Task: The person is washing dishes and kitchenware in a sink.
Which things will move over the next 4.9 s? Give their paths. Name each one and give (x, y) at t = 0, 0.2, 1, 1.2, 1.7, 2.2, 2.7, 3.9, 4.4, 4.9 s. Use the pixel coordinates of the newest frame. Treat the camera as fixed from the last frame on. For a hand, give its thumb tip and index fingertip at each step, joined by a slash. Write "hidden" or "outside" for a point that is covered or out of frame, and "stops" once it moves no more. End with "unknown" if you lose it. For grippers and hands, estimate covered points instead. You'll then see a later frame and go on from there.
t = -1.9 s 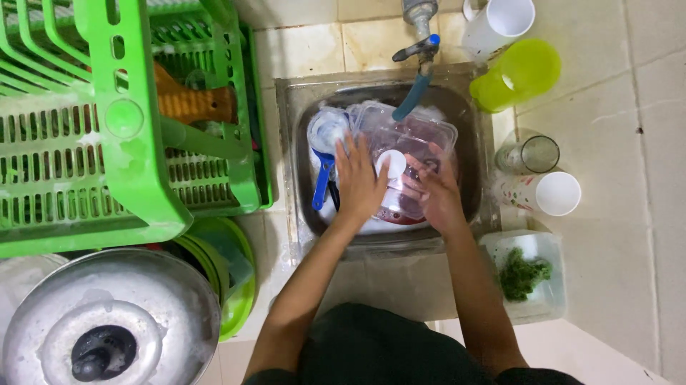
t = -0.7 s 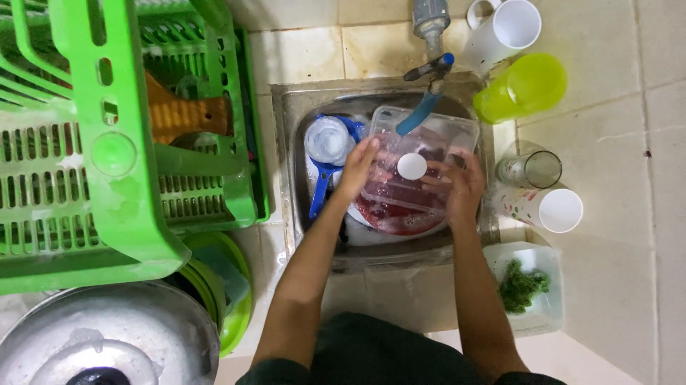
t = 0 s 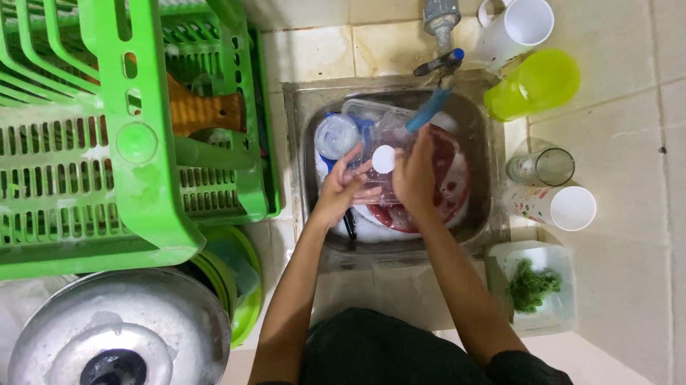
clear square lid with round sticker: (384, 158) (367, 160) (390, 168) (401, 178) (410, 178) (413, 170) (391, 169) (403, 172) (417, 180) (412, 160)
left hand: (364, 178)/(357, 147) (348, 189)/(341, 155) (361, 189)/(365, 180) (355, 163)/(370, 162) (363, 135)/(374, 151) (379, 161)/(379, 149) (368, 172)/(359, 148) (373, 168)/(366, 178) (376, 170)/(380, 149) (374, 142)/(383, 154)
right hand: (402, 151)/(430, 123) (368, 137)/(384, 107) (425, 153)/(439, 121) (434, 158)/(448, 124) (448, 162)/(465, 130) (454, 158)/(475, 132) (426, 148)/(436, 132) (435, 161)/(444, 147) (407, 231)/(411, 197) (445, 178)/(448, 161)

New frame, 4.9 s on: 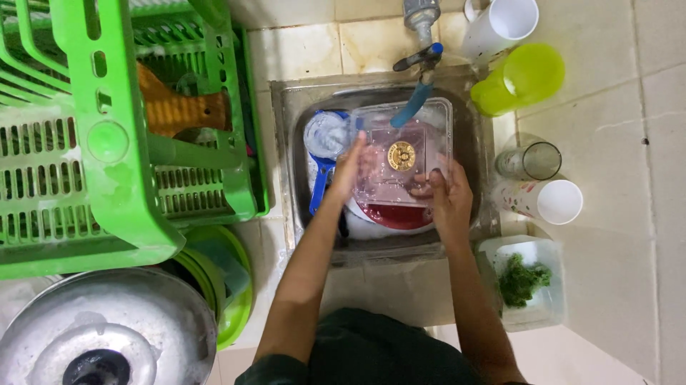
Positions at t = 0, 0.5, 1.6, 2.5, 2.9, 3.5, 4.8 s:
clear square lid with round sticker: (401, 155) (383, 152) (332, 176) (426, 132) hidden hidden hidden
plain clear rectangular lid: hidden hidden (403, 181) (403, 181) (403, 181) (403, 181) (396, 158)
left hand: (364, 139)/(373, 151) (365, 168)/(363, 143) (295, 191)/(312, 168) (360, 187)/(350, 150) (527, 148)/(598, 85) unknown
right hand: (432, 172)/(436, 155) (376, 151)/(407, 116) (418, 164)/(413, 168) (458, 216)/(467, 168) unknown

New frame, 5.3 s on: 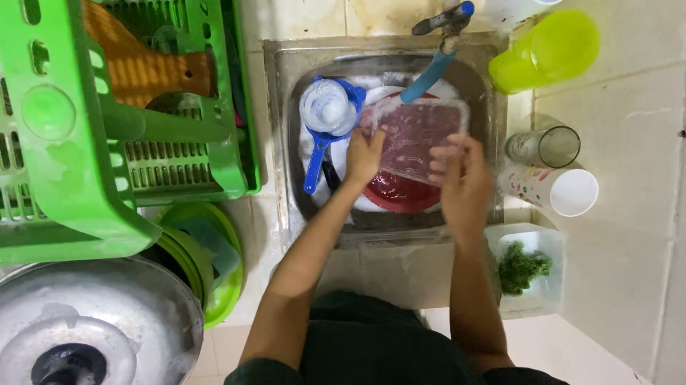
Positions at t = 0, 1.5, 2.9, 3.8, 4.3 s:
plain clear rectangular lid: (416, 139) (420, 128) (377, 138) (359, 140) (386, 137)
left hand: (382, 131)/(372, 132) (363, 101)/(375, 127) (327, 132)/(346, 123) (345, 166)/(349, 143) (335, 162)/(341, 128)
right hand: (450, 146)/(448, 136) (448, 153)/(459, 123) (407, 85)/(407, 97) (383, 87)/(383, 99) (424, 132)/(426, 106)

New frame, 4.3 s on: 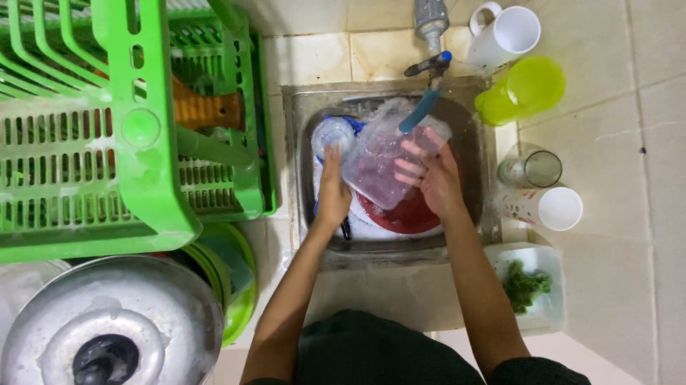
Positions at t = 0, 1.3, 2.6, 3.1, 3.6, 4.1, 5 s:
plain clear rectangular lid: (392, 156) (386, 159) (386, 149) (415, 152) (409, 147) (358, 162) (383, 169)
left hand: (347, 181)/(353, 150) (359, 161)/(363, 179) (343, 186)/(352, 157) (364, 135)/(380, 146) (374, 148)/(372, 134) (334, 180)/(327, 149) (369, 227)/(375, 186)
right hand: (426, 152)/(426, 131) (405, 154)/(418, 127) (418, 154)/(410, 141) (446, 174)/(453, 152) (436, 166)/(445, 147) (394, 107)/(384, 131) (395, 212)/(396, 186)

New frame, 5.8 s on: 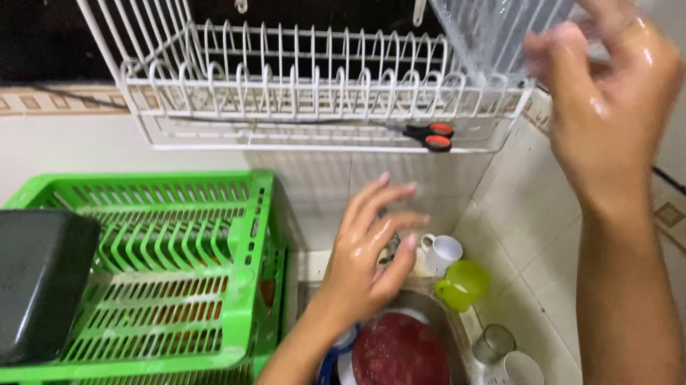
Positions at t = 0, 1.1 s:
clear square lid with round sticker: (469, 37) (450, 40)
left hand: (411, 240)/(420, 222) (468, 64)/(452, 78)
right hand: (564, 45)/outside (552, 3)/(544, 22)

